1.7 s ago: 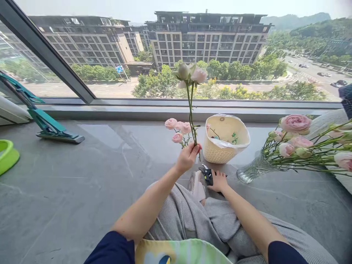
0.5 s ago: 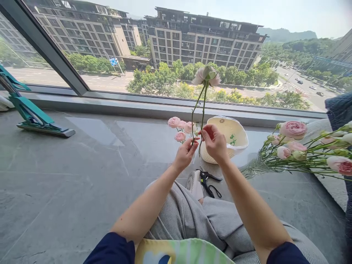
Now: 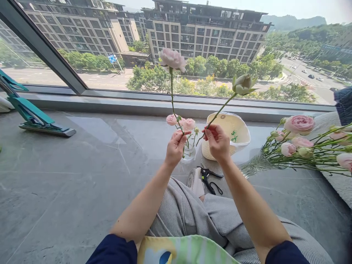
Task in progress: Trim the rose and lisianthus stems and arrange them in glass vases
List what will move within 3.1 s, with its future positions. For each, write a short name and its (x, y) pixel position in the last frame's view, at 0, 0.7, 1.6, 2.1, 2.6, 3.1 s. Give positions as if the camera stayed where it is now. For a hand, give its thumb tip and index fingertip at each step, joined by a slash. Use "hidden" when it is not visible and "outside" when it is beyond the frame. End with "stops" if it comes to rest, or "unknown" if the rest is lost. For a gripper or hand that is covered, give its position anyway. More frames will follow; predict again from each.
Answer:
single pink rose stem: (172, 81) (147, 144) (159, 144) (154, 136) (159, 145) (164, 152)
pale green bud stem: (233, 95) (203, 137) (198, 152) stops
left hand: (186, 136)/(190, 135) (179, 149)/(181, 150) (180, 149)/(181, 148) (180, 147)/(181, 146) unknown
right hand: (206, 130)/(205, 129) (194, 145)/(191, 146) (198, 158)/(195, 155) (200, 163)/(197, 160) (199, 166)/(196, 162) (198, 168)/(194, 165)

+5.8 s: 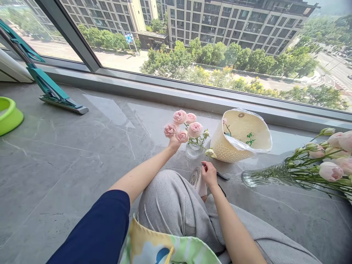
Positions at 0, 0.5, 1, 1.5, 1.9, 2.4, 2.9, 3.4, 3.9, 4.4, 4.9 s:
branching pink rose spray with green buds: (333, 161) (333, 161) (333, 161) (333, 161) outside outside hidden hidden hidden hidden hidden
left hand: (188, 136)/(185, 134) (188, 146)/(184, 144) (214, 184)/(214, 179) (296, 178)/(289, 172) (302, 183)/(298, 176) (301, 174)/(292, 170) (292, 159)/(288, 158) (325, 204)/(326, 193) (318, 199)/(322, 182) outside outside
right hand: (203, 166)/(201, 163) (207, 164)/(202, 161) (244, 182)/(240, 176) (313, 196)/(310, 192) (324, 185)/(324, 182) (343, 183)/(336, 182) outside/(346, 185) outside unknown

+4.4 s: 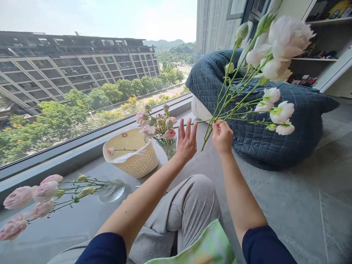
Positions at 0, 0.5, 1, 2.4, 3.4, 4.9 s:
branching pink rose spray with green buds: (250, 77) (248, 111) (217, 114) (219, 125) (230, 131) (197, 108)
slender spray of small pale blooms: (253, 114) (249, 124) (237, 116) (228, 101) (235, 99) (202, 148)
left hand: (195, 137)/(198, 125) (209, 138)/(212, 136) (205, 136)/(208, 135) (204, 131)/(207, 132) (209, 131)/(211, 133) (188, 168)/(191, 162)
right hand: (215, 123)/(212, 125) (223, 138)/(220, 140) (215, 144)/(212, 145) (222, 151)/(217, 153) (221, 155)/(218, 156) (202, 143)/(197, 145)

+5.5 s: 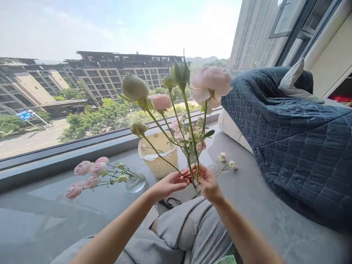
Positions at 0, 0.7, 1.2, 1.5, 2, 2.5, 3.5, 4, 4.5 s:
black pruning shears: (169, 202) (169, 202) (163, 197) (163, 196) (163, 195) (164, 192) (157, 151) (157, 152) (161, 152)
branching pink rose spray with green buds: (184, 125) (132, 128) (125, 129) (120, 129) (118, 133) (117, 130) (113, 103) (122, 102) (134, 108)
left hand: (188, 186)/(193, 175) (136, 154)/(140, 142) (138, 150)/(139, 140) (135, 149)/(134, 139) (134, 151)/(132, 140) (134, 149)/(130, 138) (131, 117)/(130, 109) (139, 119)/(138, 112) (146, 122)/(146, 117)
right hand: (194, 170)/(187, 174) (147, 159)/(147, 161) (169, 203)/(171, 194) (167, 213)/(168, 194) (171, 211)/(168, 188) (171, 201)/(172, 184) (161, 167)/(162, 147) (161, 167)/(161, 149) (167, 165)/(165, 150)

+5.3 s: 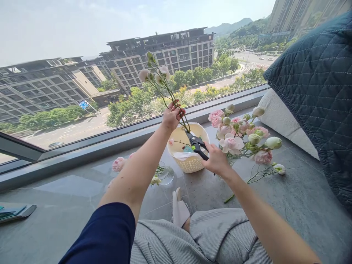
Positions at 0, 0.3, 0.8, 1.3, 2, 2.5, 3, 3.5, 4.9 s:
black pruning shears: (197, 144) (195, 148) (192, 186) (199, 193) stops
branching pink rose spray with green buds: (166, 92) (152, 85) (155, 106) (168, 133) (175, 141) (178, 144) (186, 143) (177, 135) (199, 144)
left hand: (180, 107)/(177, 97) (171, 105)/(168, 95) (174, 136)/(173, 127) (180, 162)/(182, 149) (185, 177)/(188, 169) (183, 175)/(188, 167) (186, 177)/(191, 169) (177, 169)/(180, 162) (186, 176)/(178, 159)
right hand: (202, 160)/(203, 142) (201, 163)/(203, 143) (199, 200)/(195, 181) (198, 203)/(195, 180) (203, 154)/(194, 137) (196, 151)/(193, 142) (198, 153)/(190, 154) (192, 143)/(188, 137) (174, 173)/(175, 161)

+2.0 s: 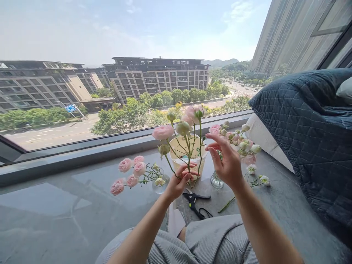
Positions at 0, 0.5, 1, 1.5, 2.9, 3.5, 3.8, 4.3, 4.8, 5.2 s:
pale green bud stem: (159, 182) (159, 182) (159, 182) (159, 182) (159, 182) (159, 182) (159, 182) (159, 182) (145, 187) (128, 187)
branching pink rose spray with green buds: (184, 144) (187, 146) (193, 146) (184, 140) (203, 148) (211, 153) (207, 152) (206, 151) (191, 146) (171, 147)
left hand: (191, 174)/(194, 168) (189, 173)/(192, 167) (191, 175)/(195, 169) (184, 168)/(186, 163) (189, 176)/(185, 160) (186, 184)/(183, 167) (161, 205)/(162, 198) (160, 180)/(157, 179) (157, 177)/(153, 174) (150, 184)/(152, 178)
right hand: (211, 150)/(207, 137) (203, 151)/(201, 144) (204, 152)/(198, 153) (195, 149)/(191, 144) (182, 170)/(182, 161) (183, 169)/(187, 162) (182, 169)/(188, 163) (183, 166)/(188, 160) (169, 161)/(174, 156) (161, 162)/(163, 162)

